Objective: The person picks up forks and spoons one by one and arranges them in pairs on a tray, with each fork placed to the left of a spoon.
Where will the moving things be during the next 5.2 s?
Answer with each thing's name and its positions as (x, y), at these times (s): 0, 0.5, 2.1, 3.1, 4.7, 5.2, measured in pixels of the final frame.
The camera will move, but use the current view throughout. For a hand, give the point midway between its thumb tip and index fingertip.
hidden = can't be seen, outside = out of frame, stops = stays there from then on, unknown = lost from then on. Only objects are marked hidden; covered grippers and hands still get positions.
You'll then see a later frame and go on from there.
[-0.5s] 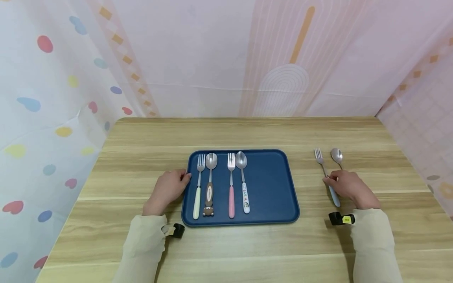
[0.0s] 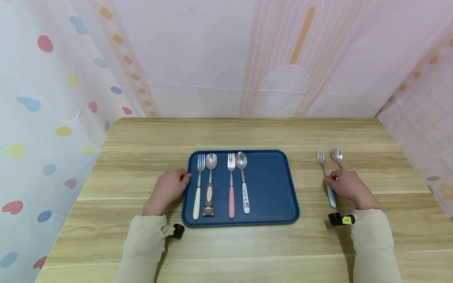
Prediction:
fork with light blue handle: (326, 178) (324, 178) (291, 176) (271, 182) (267, 183) (267, 183)
right hand: (316, 182) (315, 182) (284, 184) (264, 190) (269, 181) (306, 171)

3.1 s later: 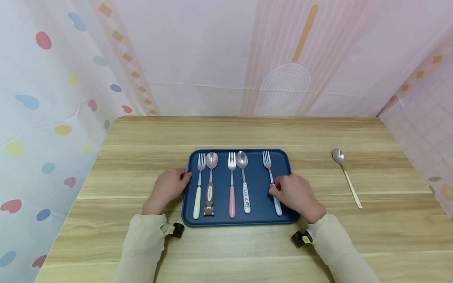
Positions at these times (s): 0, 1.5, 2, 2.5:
right hand: (265, 190) (270, 181) (307, 170) (332, 173)

